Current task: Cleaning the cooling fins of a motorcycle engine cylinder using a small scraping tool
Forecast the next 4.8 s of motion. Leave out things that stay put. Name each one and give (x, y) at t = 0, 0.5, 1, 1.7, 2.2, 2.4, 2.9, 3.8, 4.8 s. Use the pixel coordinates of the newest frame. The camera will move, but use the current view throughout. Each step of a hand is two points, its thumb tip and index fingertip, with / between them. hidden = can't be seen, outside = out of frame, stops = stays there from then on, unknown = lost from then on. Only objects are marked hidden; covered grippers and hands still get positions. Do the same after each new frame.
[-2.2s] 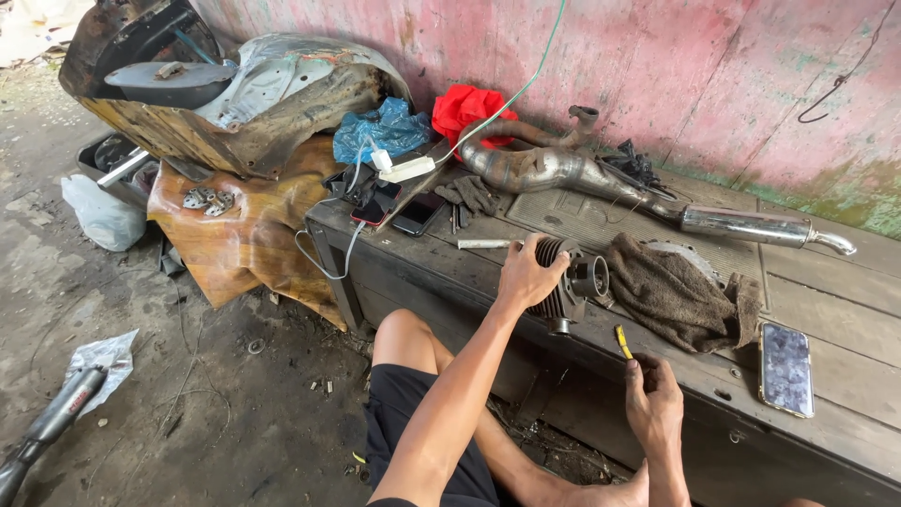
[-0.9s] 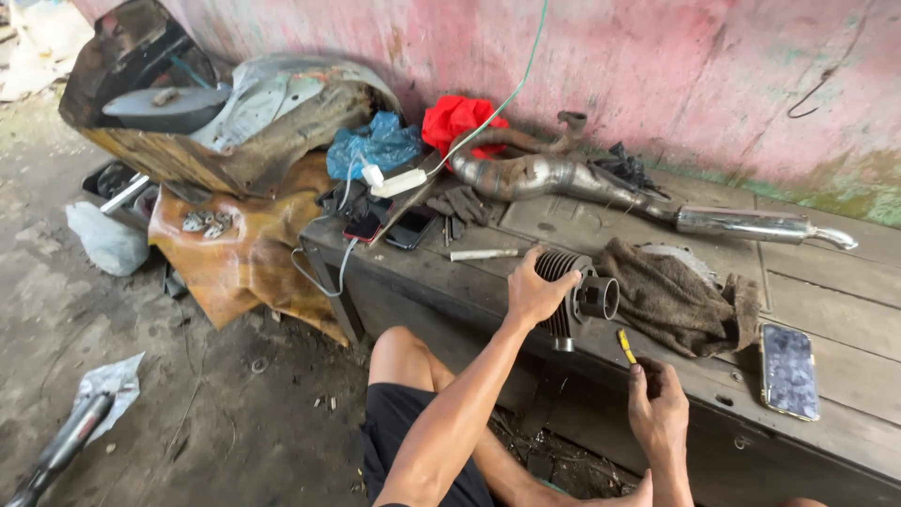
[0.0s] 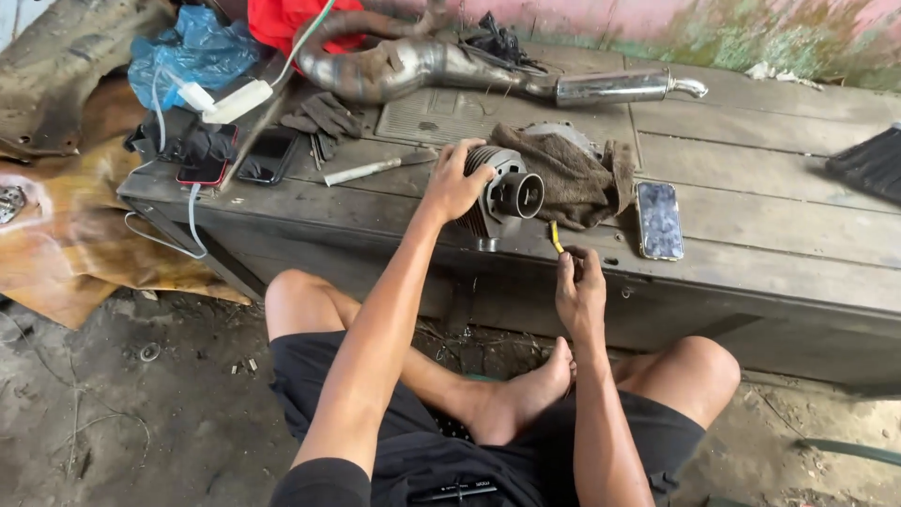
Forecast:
small yellow-handled brush: (560, 245) (525, 248) (527, 255) (548, 250) (538, 253) (539, 249) (548, 248) (524, 256) (533, 253)
left hand: (492, 170)/(485, 142) (503, 147)/(484, 133) (501, 153)/(482, 135) (517, 159)/(478, 134) (513, 156)/(479, 136) stops
right hand: (571, 252)/(567, 249) (524, 250)/(525, 244) (515, 252)/(516, 248) (536, 249)/(539, 245) (525, 255)/(530, 252) (526, 247)/(529, 245) (537, 245)/(541, 246) (511, 256)/(516, 255) (519, 253)/(525, 252)

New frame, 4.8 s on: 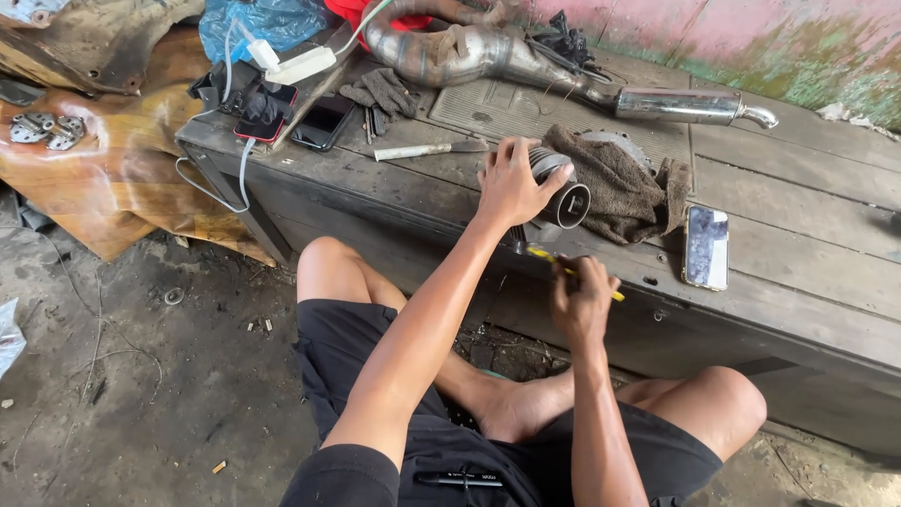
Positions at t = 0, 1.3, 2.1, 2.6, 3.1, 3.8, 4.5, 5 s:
finned metal engine cylinder: (552, 193) (551, 196) (551, 194) (547, 196) (519, 185) (528, 192) stops
small yellow-handled brush: (569, 270) (586, 271) (572, 268) (596, 271) (579, 260) (596, 257) (545, 273) (568, 268)
left hand: (568, 171)/(537, 146) (568, 171)/(536, 147) (566, 176)/(535, 149) (556, 166)/(531, 146) (506, 146)/(499, 141) (530, 155)/(522, 140) (525, 162)/(517, 142) (519, 154)/(514, 139)
right hand: (555, 268)/(561, 269) (570, 264)/(576, 266) (555, 264)/(563, 266) (580, 267)/(588, 266) (572, 255)/(574, 255) (596, 255)/(598, 256) (538, 269)/(546, 267) (555, 261)/(561, 264)

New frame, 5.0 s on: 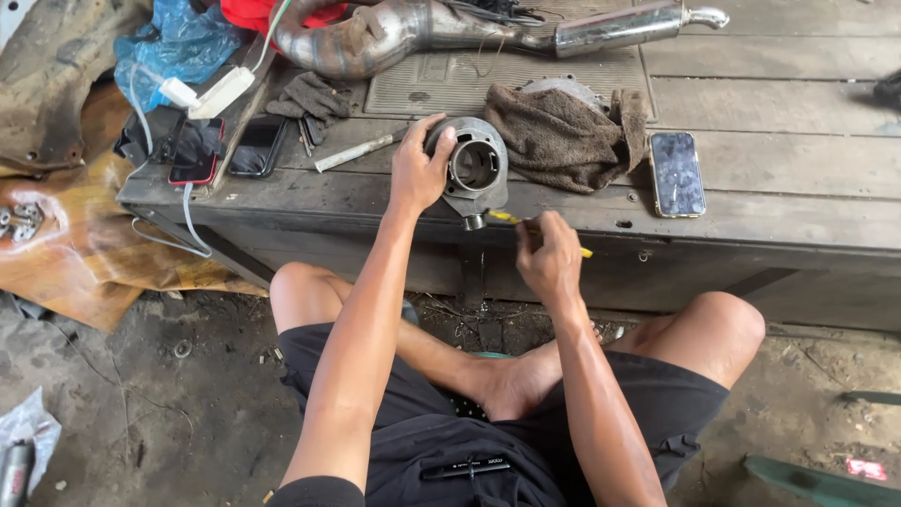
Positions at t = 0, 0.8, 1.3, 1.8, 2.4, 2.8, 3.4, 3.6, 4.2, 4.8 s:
finned metal engine cylinder: (470, 165) (469, 164) (475, 164) (466, 165) (458, 167) (457, 166) (457, 167) (454, 167) (439, 166) (448, 167)
small yellow-handled brush: (535, 232) (549, 233) (515, 244) (509, 243) (514, 227) (483, 233) (503, 245) (495, 244) (505, 239) (515, 238)
left hand: (450, 129)/(445, 113) (446, 128)/(443, 112) (453, 133)/(451, 114) (446, 132)/(452, 115) (436, 134)/(442, 113) (431, 131)/(445, 112) (442, 146)/(436, 112) (433, 147)/(432, 114) (409, 150)/(408, 124) (427, 150)/(421, 114)
right hand: (520, 228)/(527, 230) (536, 228)/(545, 229) (510, 241)/(532, 253) (503, 241)/(517, 250) (519, 228)/(519, 202) (492, 236)/(492, 198) (489, 244)/(508, 249) (479, 242)/(491, 247) (490, 239)/(500, 244) (505, 235)/(515, 239)

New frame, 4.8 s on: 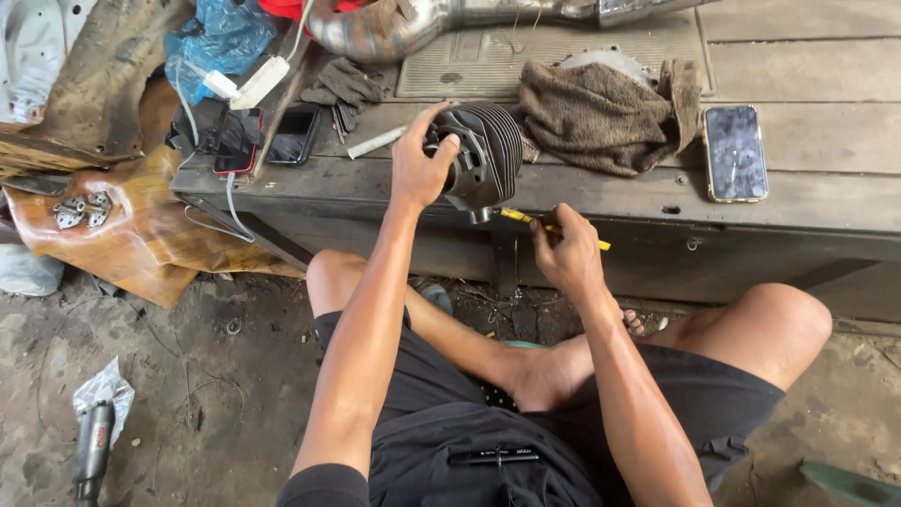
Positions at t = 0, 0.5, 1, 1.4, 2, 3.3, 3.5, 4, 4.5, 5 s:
finned metal engine cylinder: (479, 155) (499, 157) (484, 155) (460, 162) (465, 156) (469, 151) (471, 153) (458, 149) (463, 152) (469, 154)
small yellow-handled brush: (549, 228) (533, 236) (549, 238) (536, 235) (527, 235) (529, 241) (527, 245) (524, 239) (500, 225) (527, 225)
left hand: (457, 138)/(451, 100) (498, 133)/(488, 91) (461, 132)/(462, 94) (416, 163)/(421, 127) (422, 141)/(436, 99) (501, 126)/(467, 98) (494, 132)/(477, 101) (443, 128)/(442, 95) (469, 125)/(461, 97) (494, 128)/(479, 98)
right hand: (538, 225)/(550, 229) (516, 233)/(526, 235) (530, 234)/(540, 235) (520, 232)/(528, 234) (514, 234)/(519, 231) (515, 241)/(526, 242) (513, 245)/(520, 243) (512, 240)/(521, 236) (488, 226)/(496, 234) (514, 224)/(521, 233)

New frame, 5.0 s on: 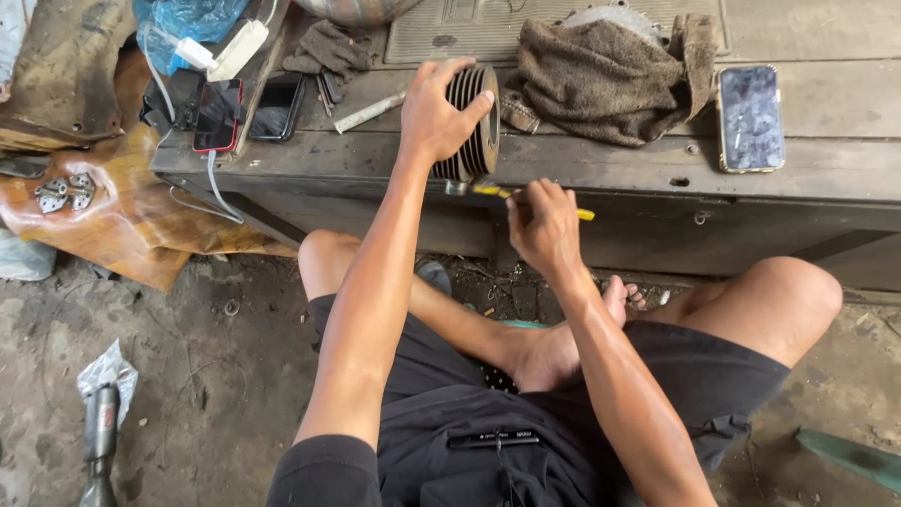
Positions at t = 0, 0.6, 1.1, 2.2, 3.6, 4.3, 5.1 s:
small yellow-handled brush: (528, 200) (522, 202) (523, 197) (491, 207) (496, 203) (500, 206) (518, 211)
left hand: (491, 95)/(474, 61) (479, 101)/(467, 65) (443, 91)/(446, 59) stops
right hand: (514, 199)/(521, 208) (507, 200)/(512, 208) (509, 195)/(524, 206) (481, 207)/(486, 214) (484, 199)/(493, 210) (490, 200)/(508, 219) (507, 207)/(518, 213)

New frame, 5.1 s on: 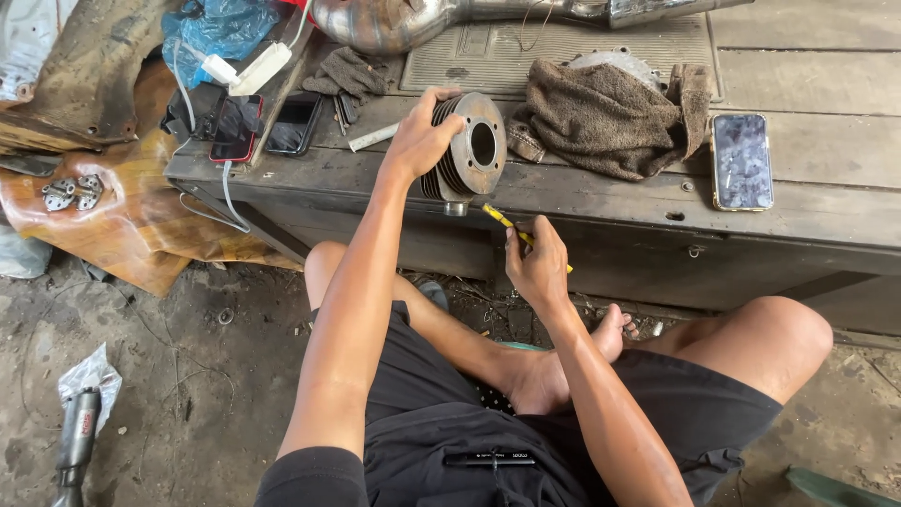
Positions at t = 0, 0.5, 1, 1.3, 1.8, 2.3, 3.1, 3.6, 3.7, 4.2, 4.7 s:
finned metal engine cylinder: (466, 146) (468, 146) (470, 145) (482, 144) (503, 161) stops
small yellow-handled brush: (522, 235) (536, 232) (542, 219) (558, 210) (566, 234) (553, 231) (544, 236) (558, 227) (572, 227) (541, 235) (557, 226)
left hand: (461, 121)/(462, 96) (472, 133)/(452, 89) (485, 135)/(457, 96) (484, 138)/(462, 96) (491, 159)/(488, 99) (488, 158)/(489, 107) stops
right hand: (512, 231)/(522, 238) (524, 228)/(536, 234) (543, 224)/(550, 225) (560, 211)/(567, 217) (549, 240)/(564, 232) (536, 234)/(549, 240) (526, 236)/(537, 242) (542, 228)/(553, 237) (556, 228)/(567, 237) (526, 237)/(533, 244) (541, 227)/(551, 235)

